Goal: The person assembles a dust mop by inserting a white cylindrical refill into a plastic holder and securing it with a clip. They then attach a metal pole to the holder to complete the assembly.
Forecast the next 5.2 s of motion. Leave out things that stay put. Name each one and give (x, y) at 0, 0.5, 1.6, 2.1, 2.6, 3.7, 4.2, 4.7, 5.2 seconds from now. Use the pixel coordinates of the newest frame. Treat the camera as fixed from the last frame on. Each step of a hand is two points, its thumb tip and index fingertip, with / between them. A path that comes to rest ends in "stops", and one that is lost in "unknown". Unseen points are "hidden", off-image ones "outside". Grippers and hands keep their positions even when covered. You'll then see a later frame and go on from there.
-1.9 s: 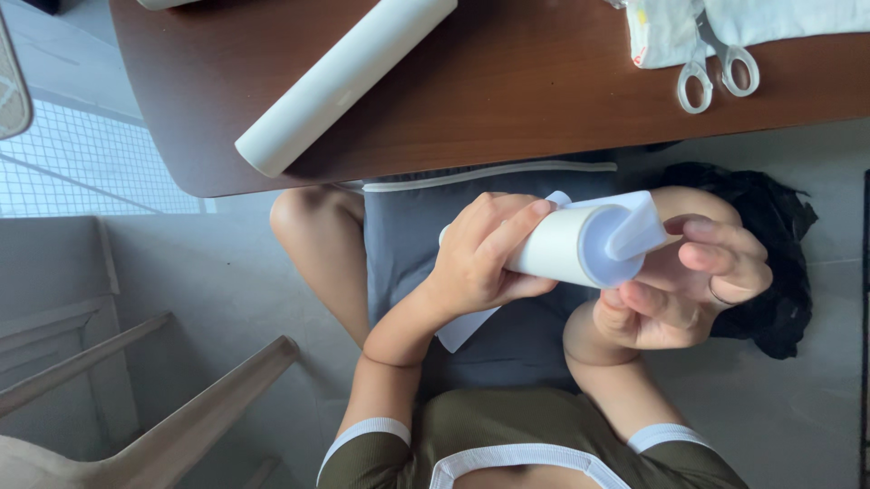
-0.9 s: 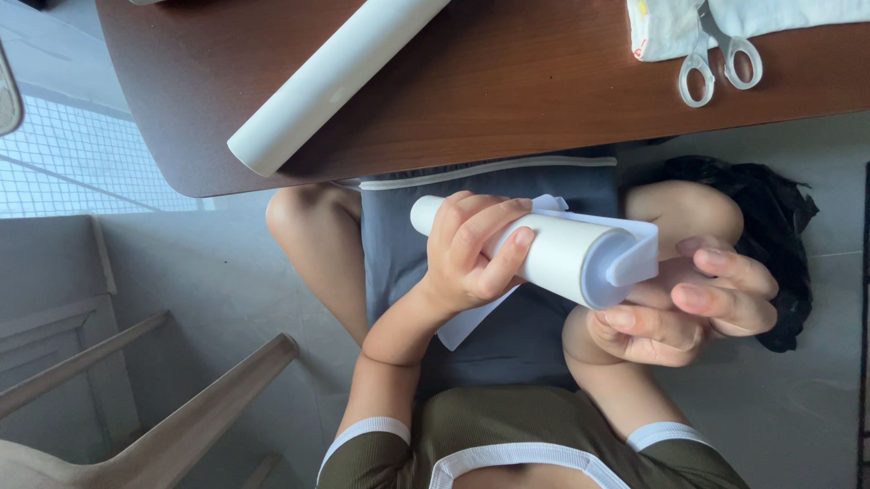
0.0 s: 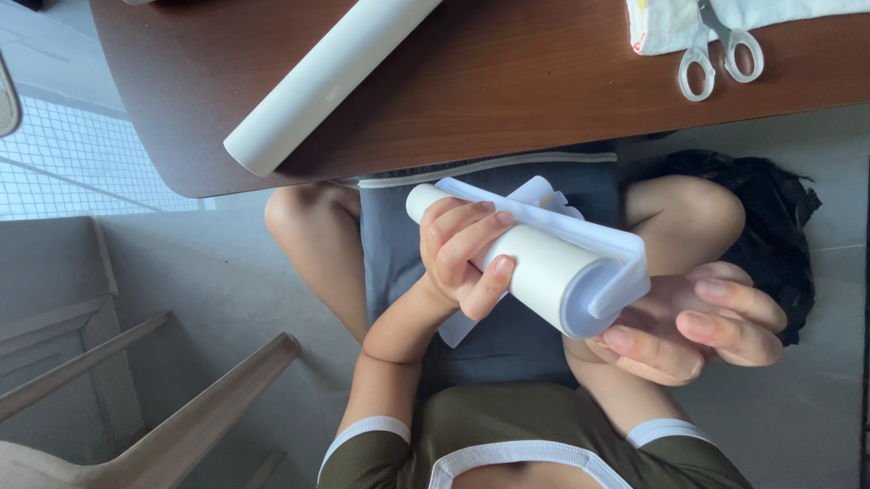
white sticky roller in plastic holder: (523, 254) (513, 243) (517, 251) (487, 203) (418, 240) (234, 220) (222, 278) (199, 288) (235, 235)
left hand: (522, 244)/(509, 261) (516, 231)/(499, 247) (528, 236)/(504, 245) (494, 214)/(458, 149) (407, 233)/(401, 184) (249, 309)/(238, 305) (256, 306)/(242, 305) (259, 304)/(242, 304) (253, 304)/(235, 304)
right hand: (591, 330)/(610, 333) (579, 308)/(600, 310) (570, 347)/(611, 274) (523, 235)/(531, 191) (438, 280)/(454, 241) (242, 225)/(246, 216) (217, 282)/(231, 266) (181, 298)/(206, 282) (225, 237)/(240, 224)

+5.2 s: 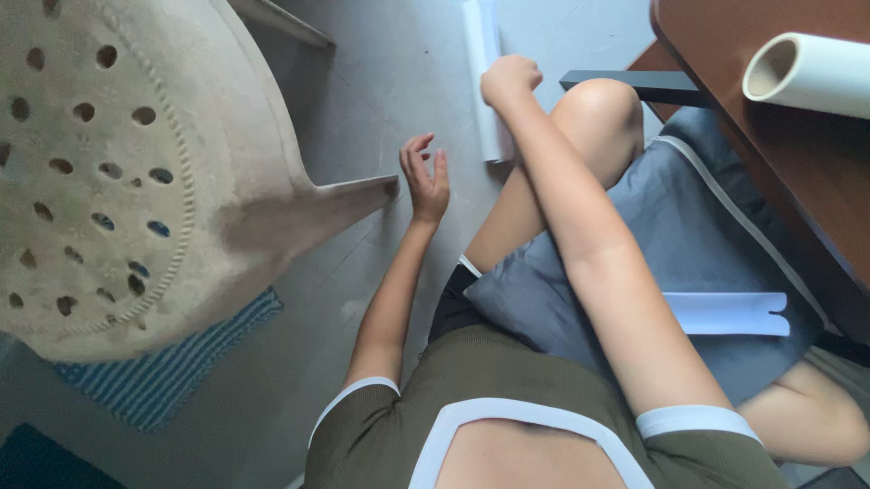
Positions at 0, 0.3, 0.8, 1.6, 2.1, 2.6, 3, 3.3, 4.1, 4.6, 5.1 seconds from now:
white sticky roller in plastic holder: (487, 79) (454, 80) (554, 98) (631, 111) (562, 148) (617, 174) (628, 191) (653, 191) outside outside outside
left hand: (442, 150)/(431, 132) (442, 147)/(425, 109) (555, 211)/(559, 171) (585, 219)/(619, 212) (620, 211)/(597, 122) (552, 102)/(514, 100) (536, 62)/(555, 39) (510, 62)/(501, 85) outside outside outside
right hand: (483, 72)/(499, 77) (476, 78)/(480, 93) (585, 89)/(548, 105) (640, 131)/(583, 130) (596, 150)/(565, 113) (628, 159)/(597, 170) (621, 182)/(593, 190) (643, 183)/(614, 191) outside outside outside

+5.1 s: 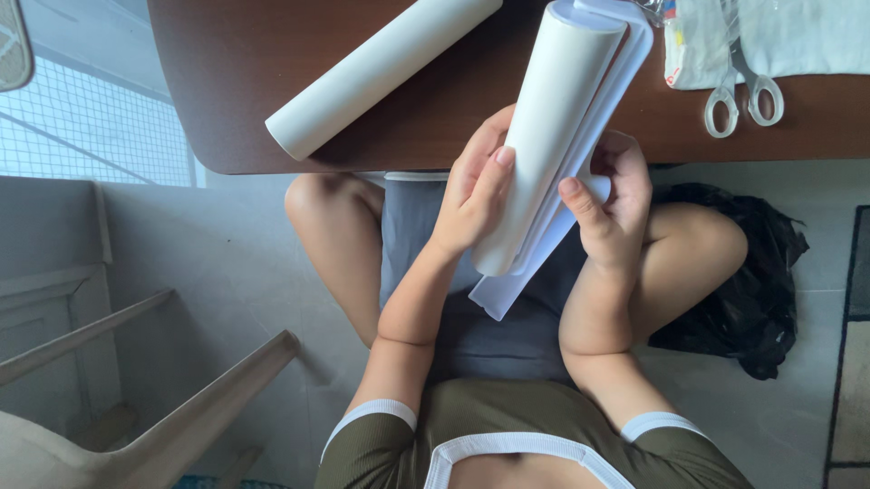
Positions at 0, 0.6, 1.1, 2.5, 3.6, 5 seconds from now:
white sticky roller in plastic holder: (553, 143) (569, 153) (564, 161) (599, 169) (632, 176) (632, 164)
left hand: (510, 151)/(531, 117) (527, 159)/(551, 126) (528, 155)/(554, 127) (539, 172)/(569, 151) (550, 209)/(531, 125) (546, 190)/(569, 155)
right hand: (567, 181)/(588, 134) (518, 238)/(550, 174) (539, 211)/(533, 183) (624, 189)/(642, 136) (669, 200)/(675, 145) (723, 154)/(725, 108)

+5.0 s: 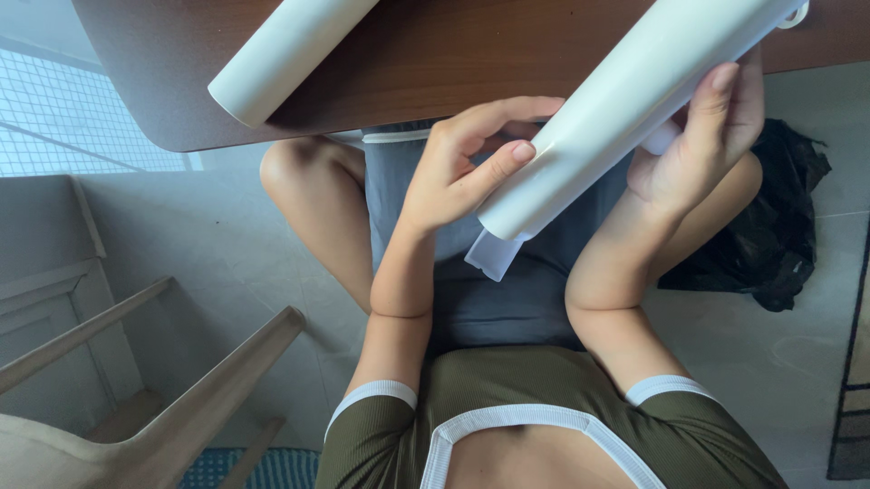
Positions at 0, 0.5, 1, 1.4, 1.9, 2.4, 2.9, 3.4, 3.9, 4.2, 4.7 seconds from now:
white sticky roller in plastic holder: (625, 109) (645, 106) (673, 92) (683, 106) (691, 124) (684, 116) (593, 128) (579, 131) (574, 124) stops
left hand: (531, 149)/(554, 107) (519, 148)/(576, 122) (521, 210)/(546, 110) (529, 188)/(537, 108) (507, 159)/(549, 161) (566, 222)/(548, 123) (560, 221)/(516, 153) (555, 217)/(510, 152) (546, 209)/(501, 148) (543, 212)/(500, 148) (541, 205)/(497, 155)
right hand: (727, 85)/(727, 32) (756, 93)/(749, 42) (786, 113)/(799, 58) (804, 131)/(824, 70) (804, 162)/(840, 107) (781, 125)/(806, 80) (611, 198)/(626, 178) (544, 204)/(563, 187) (525, 195)/(543, 183) (520, 193)/(536, 181) (513, 187)/(526, 177)

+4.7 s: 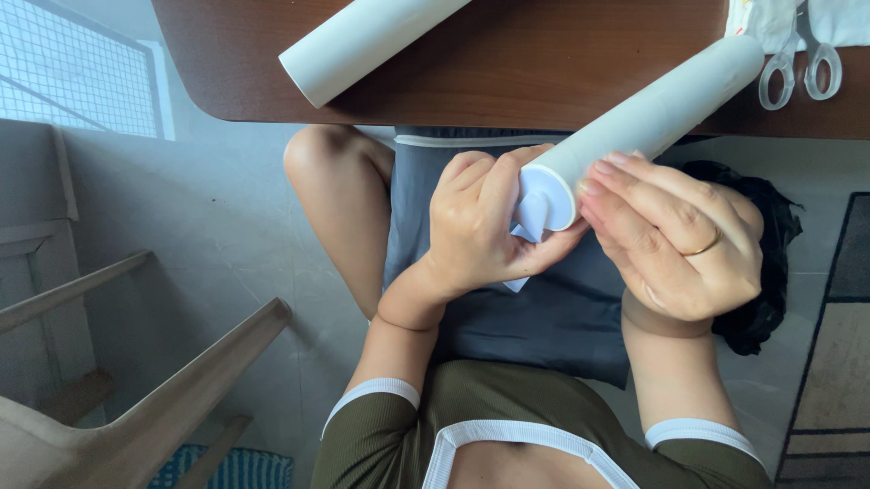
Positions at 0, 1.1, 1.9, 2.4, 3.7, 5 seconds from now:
white sticky roller in plastic holder: (639, 129) (628, 118) (612, 107) (616, 118) (547, 148) (512, 174)
left hand: (583, 210)/(549, 153) (573, 204)/(532, 143) (560, 191)/(518, 142) (562, 198)/(516, 150) (508, 173)/(505, 92) (512, 142)/(496, 95)
right hand: (569, 189)/(588, 181) (560, 171)/(567, 163) (565, 150)/(550, 149) (547, 177)/(560, 174) (588, 133)/(598, 129) (558, 145)/(565, 139)

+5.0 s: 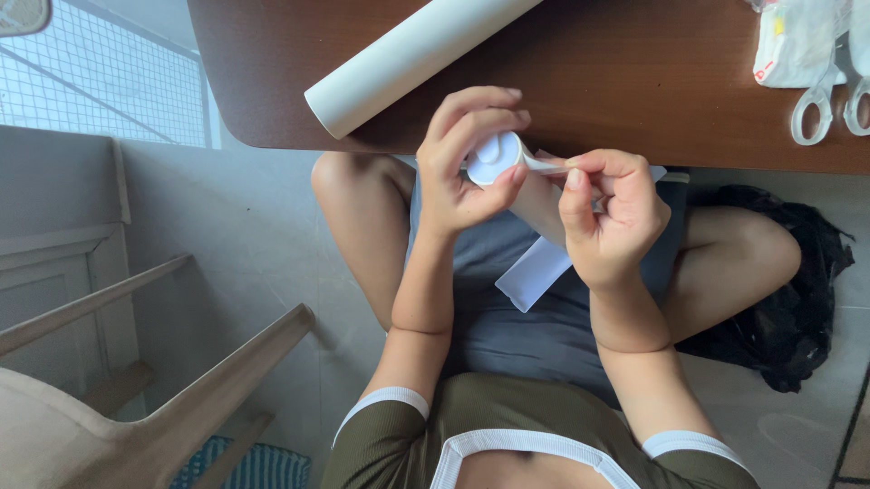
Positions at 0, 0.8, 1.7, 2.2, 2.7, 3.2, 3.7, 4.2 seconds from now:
white sticky roller in plastic holder: (530, 193) (529, 202) (508, 238) (504, 243) (498, 244) (509, 248) (549, 221) (588, 212)
left hand: (530, 163)/(518, 120) (536, 219)/(520, 154) (452, 198)/(451, 166) (456, 200)/(456, 176) (413, 206)/(444, 176) (409, 222)/(459, 175) (519, 218)/(539, 117) (594, 228)/(609, 171)
right hand: (575, 168)/(582, 163) (572, 178)/(574, 170) (583, 185)/(576, 177) (576, 199)/(569, 198) (578, 198)/(570, 197) (567, 205)/(596, 197) (606, 201)/(630, 196) (717, 220)/(725, 205)

